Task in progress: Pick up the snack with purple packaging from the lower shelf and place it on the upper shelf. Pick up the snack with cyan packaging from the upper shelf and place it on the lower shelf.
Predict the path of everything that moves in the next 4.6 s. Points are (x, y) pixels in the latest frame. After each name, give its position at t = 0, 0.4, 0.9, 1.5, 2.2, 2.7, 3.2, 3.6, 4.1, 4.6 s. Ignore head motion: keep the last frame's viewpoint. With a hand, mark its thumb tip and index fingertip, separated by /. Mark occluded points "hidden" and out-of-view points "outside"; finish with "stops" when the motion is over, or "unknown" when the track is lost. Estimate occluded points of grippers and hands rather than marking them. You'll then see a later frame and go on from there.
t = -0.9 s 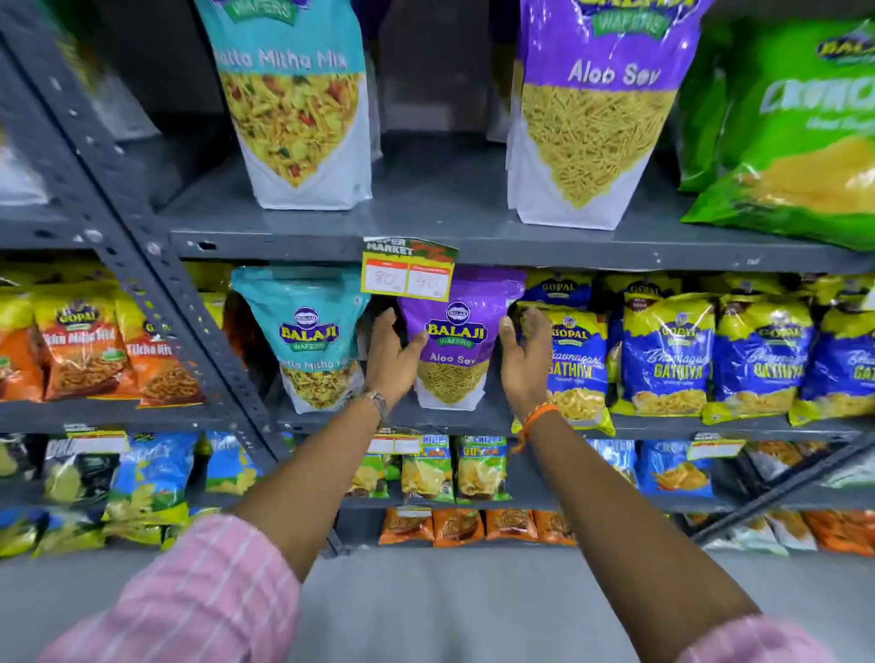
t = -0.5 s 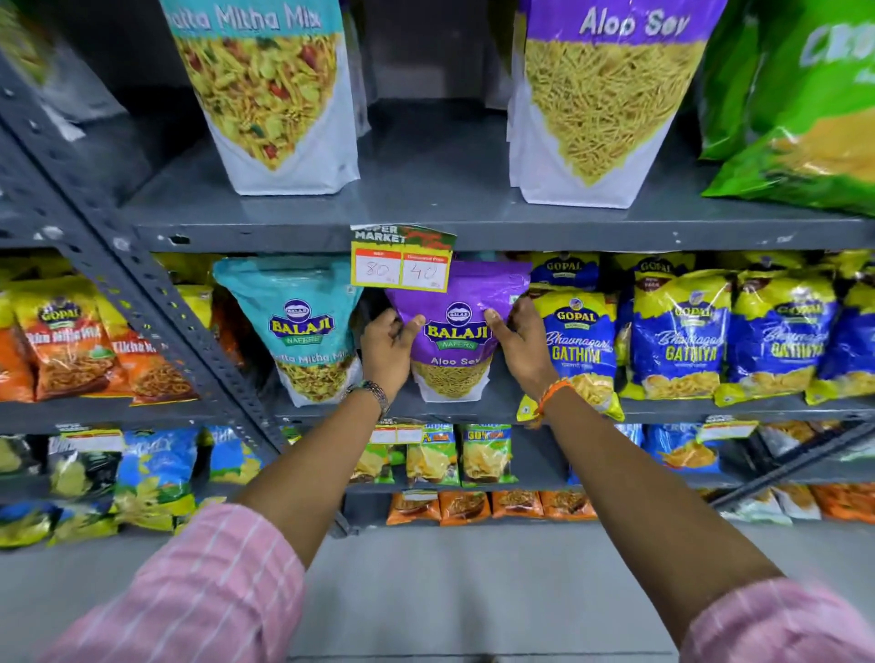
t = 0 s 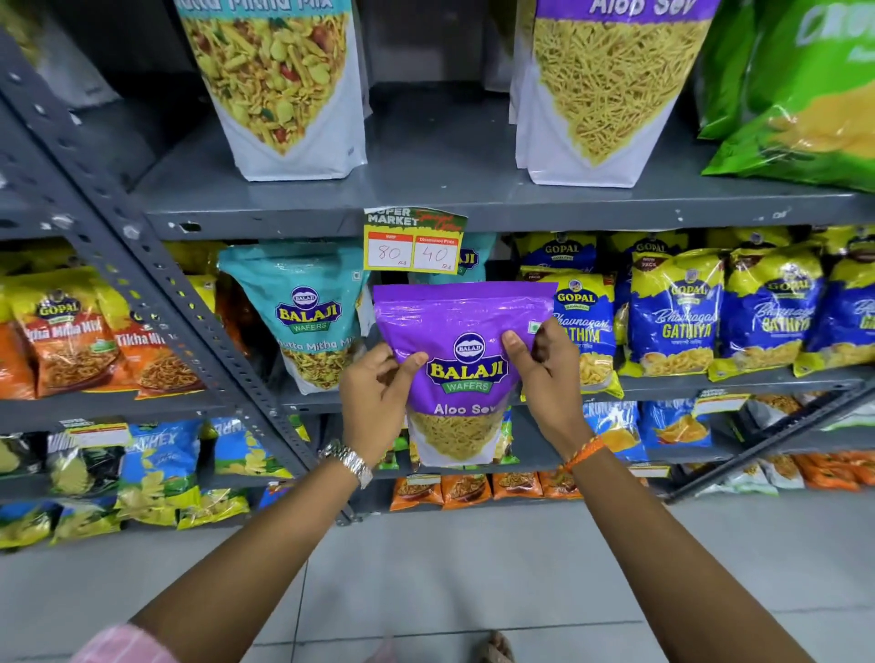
purple Aloo Sev snack pouch: (461, 375) (470, 241) outside outside outside stops
cyan Khatta Mitha Mix snack pouch: (278, 55) (278, 55) (278, 55) (278, 55) outside outside (228, 197) (405, 427) (459, 327) (461, 306)
left hand: (421, 357)/(414, 377) (388, 181)/(382, 230) outside outside (243, 64)/(215, 53) (204, 92)/(145, 73) (222, 331)/(187, 274) (394, 498)/(366, 462) (445, 374)/(427, 352) (445, 348)/(424, 324)
right hand: (507, 336)/(519, 348) (556, 134)/(562, 123) outside outside (284, 109)/(348, 46) (245, 113)/(285, 38) (294, 330)/(314, 238) (412, 491)/(437, 429) (470, 385)/(490, 343) (471, 356)/(489, 315)

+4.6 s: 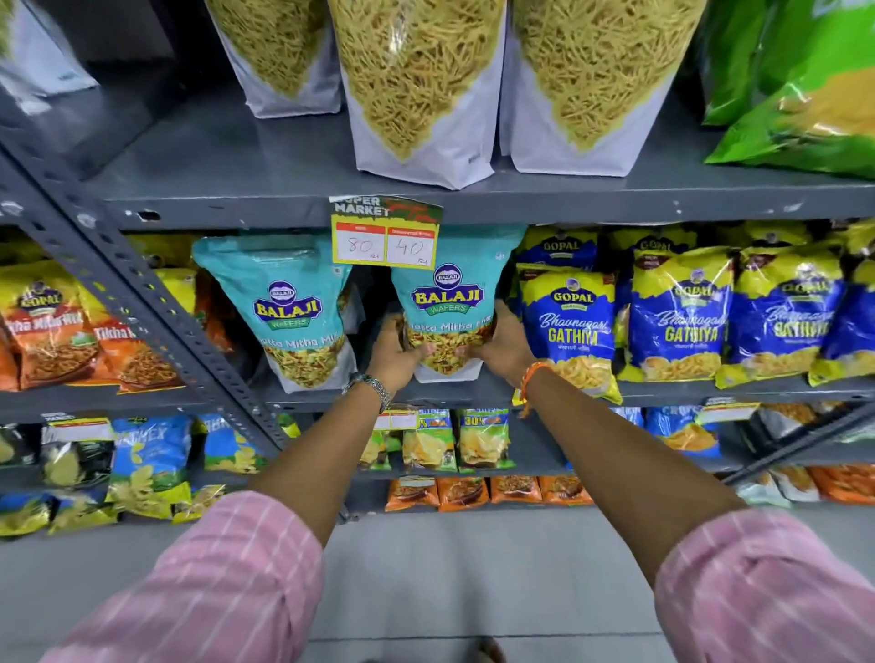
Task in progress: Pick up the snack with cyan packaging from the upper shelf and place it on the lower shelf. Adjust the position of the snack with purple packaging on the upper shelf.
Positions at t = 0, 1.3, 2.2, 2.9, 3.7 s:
purple Aloo Sev snack pouch: (421, 48) (421, 48) outside outside outside
cyan Khatta Mitha Mix snack pouch: (448, 303) (436, 319) stops
left hand: (432, 348)/(411, 322) (351, 236)/(332, 208) (349, 38)/outside (185, 48)/(160, 20) (215, 118)/(124, 22)
right hand: (459, 356)/(480, 314) (493, 196)/(546, 158) (389, 86)/(434, 26) (239, 101)/(292, 55) (233, 93)/(307, 23)

